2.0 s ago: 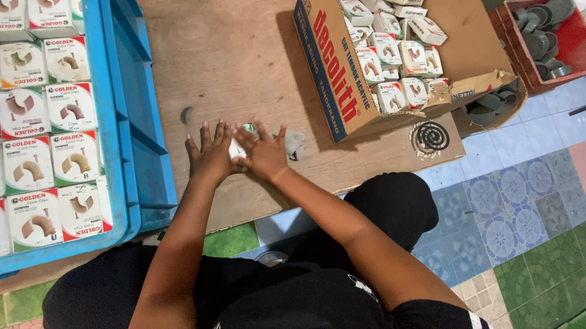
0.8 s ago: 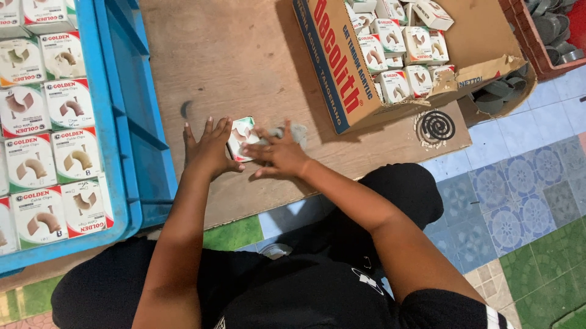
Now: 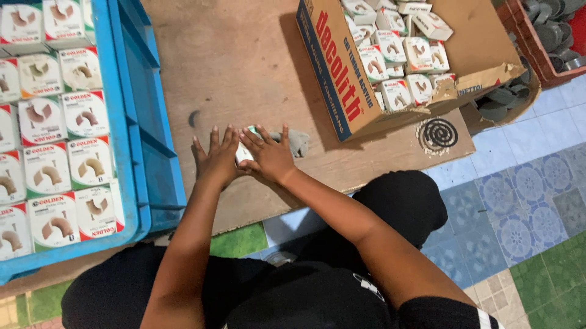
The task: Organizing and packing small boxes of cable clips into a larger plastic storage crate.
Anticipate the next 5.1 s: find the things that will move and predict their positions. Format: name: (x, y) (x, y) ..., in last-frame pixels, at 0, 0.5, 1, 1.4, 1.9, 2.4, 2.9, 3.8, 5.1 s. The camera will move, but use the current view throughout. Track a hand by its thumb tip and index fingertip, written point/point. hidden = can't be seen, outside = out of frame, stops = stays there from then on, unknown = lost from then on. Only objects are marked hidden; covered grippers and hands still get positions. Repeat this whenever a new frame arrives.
small white cable clip box: (248, 146) (251, 148) (252, 150) (245, 125) (243, 125) (248, 127) (246, 140) (249, 143) (250, 145)
left hand: (249, 171)/(235, 130) (248, 172)/(236, 130) (250, 172)/(238, 131) (241, 148)/(234, 109) (243, 137)/(234, 115) (240, 132)/(238, 111) (253, 157)/(249, 137) (252, 165)/(241, 132) (245, 168)/(243, 138)
right hand: (238, 163)/(241, 136) (259, 159)/(267, 140) (264, 172)/(246, 132) (257, 146)/(241, 110) (255, 142)/(243, 117) (259, 129)/(247, 116) (266, 149)/(258, 143) (253, 170)/(252, 147) (256, 182)/(245, 159)

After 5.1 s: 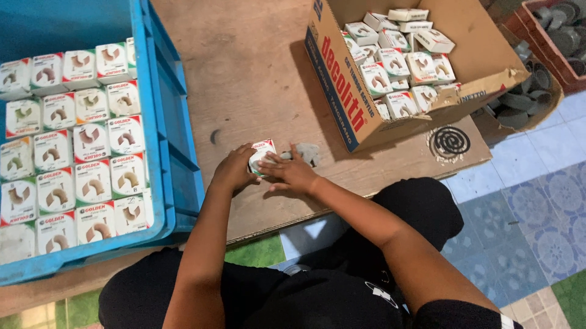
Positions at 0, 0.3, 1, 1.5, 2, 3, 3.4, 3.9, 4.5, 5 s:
left hand: (258, 179)/(256, 151) (259, 180)/(256, 151) (255, 179)/(250, 138) (258, 182)/(253, 146) (258, 180)/(253, 145) (258, 180)/(248, 136) (254, 178)/(244, 135) (259, 182)/(252, 144) (260, 179)/(252, 144) (256, 178)/(247, 136)
right hand: (268, 191)/(258, 171) (273, 186)/(263, 171) (251, 180)/(250, 159) (256, 165)/(260, 146) (265, 175)/(268, 154) (257, 194)/(253, 172) (250, 183)/(251, 158) (260, 169)/(264, 147) (260, 196)/(258, 168) (256, 187)/(254, 167)

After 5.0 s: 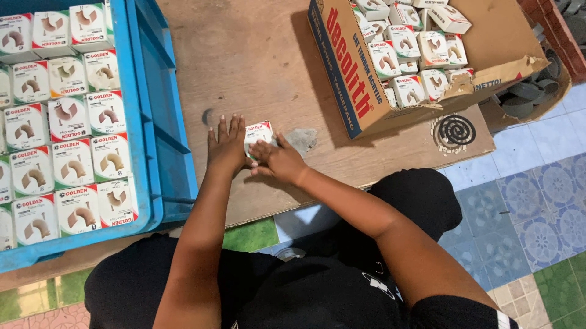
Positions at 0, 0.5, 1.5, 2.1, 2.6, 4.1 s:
small white cable clip box: (259, 141) (259, 141) (260, 141) (260, 146) (262, 147) (64, 154)
left hand: (251, 163)/(242, 117) (251, 167)/(242, 117) (256, 166)/(250, 126) (253, 167)/(249, 128) (254, 170)/(248, 130) (65, 193)/(30, 123)
right hand: (251, 173)/(249, 151) (243, 157)/(246, 134) (254, 165)/(255, 143) (264, 172)/(254, 126) (270, 167)/(257, 127) (98, 174)/(40, 115)

